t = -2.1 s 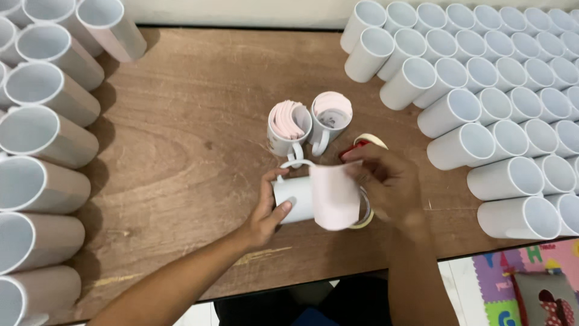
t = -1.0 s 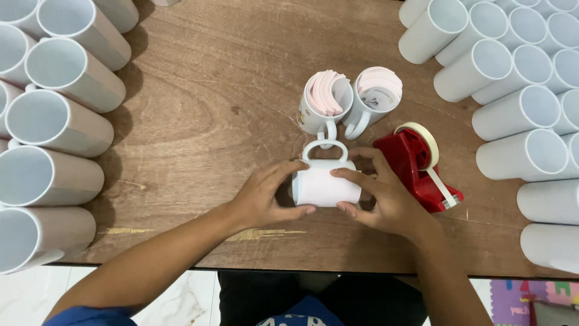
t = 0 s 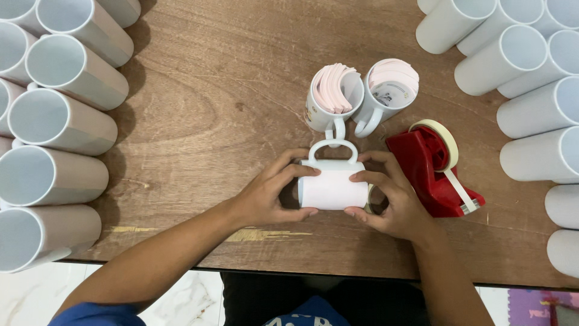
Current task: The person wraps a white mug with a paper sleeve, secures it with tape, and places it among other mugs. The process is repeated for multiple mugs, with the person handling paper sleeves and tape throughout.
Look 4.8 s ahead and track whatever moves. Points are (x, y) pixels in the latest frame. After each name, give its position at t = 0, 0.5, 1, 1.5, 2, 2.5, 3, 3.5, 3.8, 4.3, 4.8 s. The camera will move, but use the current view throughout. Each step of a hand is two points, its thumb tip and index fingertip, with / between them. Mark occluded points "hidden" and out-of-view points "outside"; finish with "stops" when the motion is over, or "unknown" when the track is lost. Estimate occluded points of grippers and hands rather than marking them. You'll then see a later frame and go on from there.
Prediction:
small piece of tape: hidden hidden hidden hidden hidden hidden hidden hidden (477, 210) (437, 221) (345, 170)
right hand: (348, 209)/(350, 175) (346, 210)/(352, 178) (347, 211)/(351, 179) (347, 210)/(351, 178) (346, 211)/(352, 179) (438, 198)/(452, 180) (467, 196)/(463, 197) (484, 213)/(498, 188) (481, 211)/(493, 205) (438, 225)/(440, 222) (342, 172)/(343, 171)

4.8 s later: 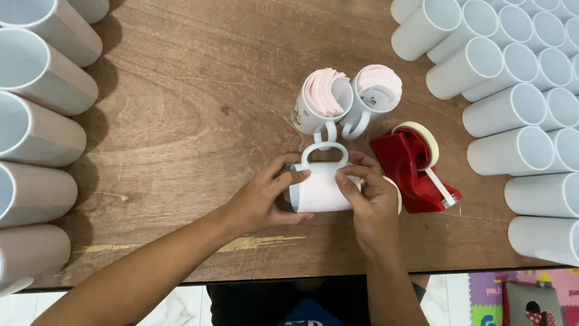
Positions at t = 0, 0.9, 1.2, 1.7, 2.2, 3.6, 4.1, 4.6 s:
small piece of tape: (341, 174) (327, 168) (326, 169) (326, 180) stops
small piece of tape: hidden hidden hidden hidden hidden (463, 215) (343, 228) (327, 214)
right hand: (339, 176)/(338, 175) (328, 166)/(345, 167) (328, 165)/(348, 170) (409, 185)/(417, 188) (451, 188)/(445, 192) (460, 216)/(472, 216) (343, 231)/(342, 224) (325, 215)/(346, 219)

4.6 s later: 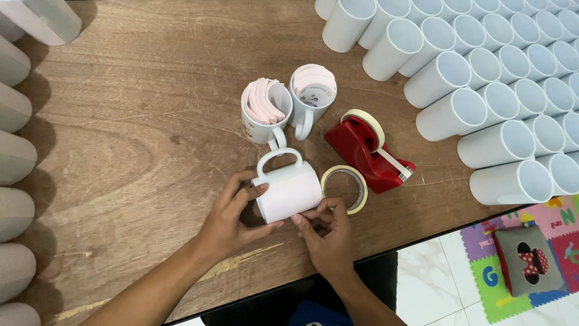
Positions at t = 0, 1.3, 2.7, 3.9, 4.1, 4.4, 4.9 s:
white ceramic mug: (287, 191) (285, 191) (284, 190) (282, 231) (285, 236) (274, 221) (274, 208)
pale pink paper sleeve: (289, 197) (288, 197) (286, 196) (282, 225) (283, 219) hidden hidden
small piece of tape: (297, 216) (293, 218) hidden (284, 256) (283, 235) hidden hidden
left hand: (280, 226)/(266, 187) (276, 224)/(263, 185) (274, 223)/(251, 180) (278, 282)/(276, 271) (283, 276)/(280, 262) (266, 256)/(254, 202) (266, 219)/(250, 176)
right hand: (295, 218)/(315, 216) (289, 218)/(313, 210) (297, 214)/(307, 207) (318, 254)/(322, 237) (323, 268)/(326, 240) (299, 214)/(308, 214) (313, 90)/(328, 73)

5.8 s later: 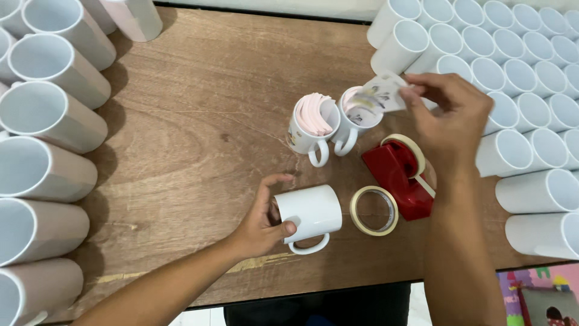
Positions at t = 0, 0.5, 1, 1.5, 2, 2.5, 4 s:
pale pink printed paper sleeve: (384, 94) (322, 204) (312, 213) stops
left hand: (294, 227)/(290, 181) (291, 213)/(292, 179) (295, 213)/(295, 182) (291, 203)/(296, 188) (292, 216)/(289, 188) (304, 239)/(294, 200) (306, 238)/(294, 198)
right hand: (402, 88)/(409, 77) (301, 233)/(293, 231) (309, 228)/(311, 211) (307, 226)/(316, 206) (307, 228)/(317, 204) (309, 231)/(313, 202) (324, 228)/(329, 193)

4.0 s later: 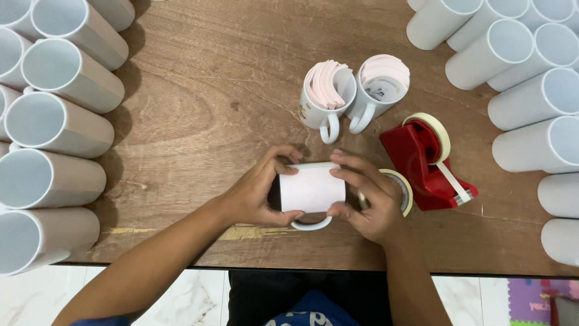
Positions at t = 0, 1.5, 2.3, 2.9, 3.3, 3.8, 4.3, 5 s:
small piece of tape: hidden hidden (464, 202) (500, 217) (352, 189) (312, 169) (313, 169) hidden
right hand: (322, 208)/(331, 172) (462, 183)/(456, 182) (468, 209)/(484, 201) (500, 221)/(523, 207) (353, 192)/(353, 191) (310, 171)/(312, 168) (311, 170)/(322, 148) (312, 163)/(326, 154)

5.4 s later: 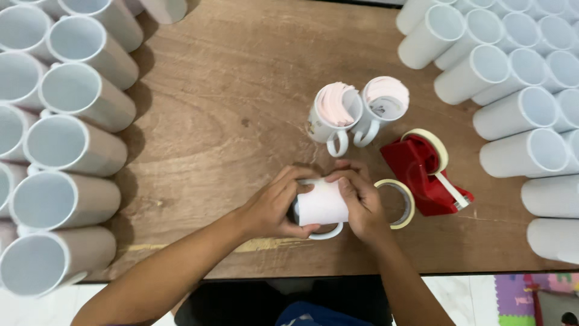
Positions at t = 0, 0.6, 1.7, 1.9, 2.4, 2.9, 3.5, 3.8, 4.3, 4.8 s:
white ceramic mug: (323, 203) (329, 209) (335, 207) (338, 206) (336, 209) (335, 205) (333, 203) stops
pale pink printed paper sleeve: (323, 204) (327, 212) (337, 208) (339, 208) (337, 210) (336, 206) (334, 204) stops
small piece of tape: hidden hidden hidden hidden hidden hidden hidden (458, 208) (481, 215) (340, 226)
left hand: (323, 226)/(314, 188) (327, 236)/(320, 199) (330, 232)/(320, 196) (335, 230)/(326, 194) (334, 231)/(324, 195) (333, 228)/(323, 189) (330, 225)/(320, 187) stops
right hand: (344, 180)/(328, 180) (334, 204)/(328, 190) (484, 205)/(485, 196) (472, 190)/(467, 183) (453, 190)/(455, 189) (468, 193)/(464, 199) (466, 214)/(476, 209) (454, 210)/(476, 210) (480, 216)/(488, 211) (340, 230)/(357, 232)

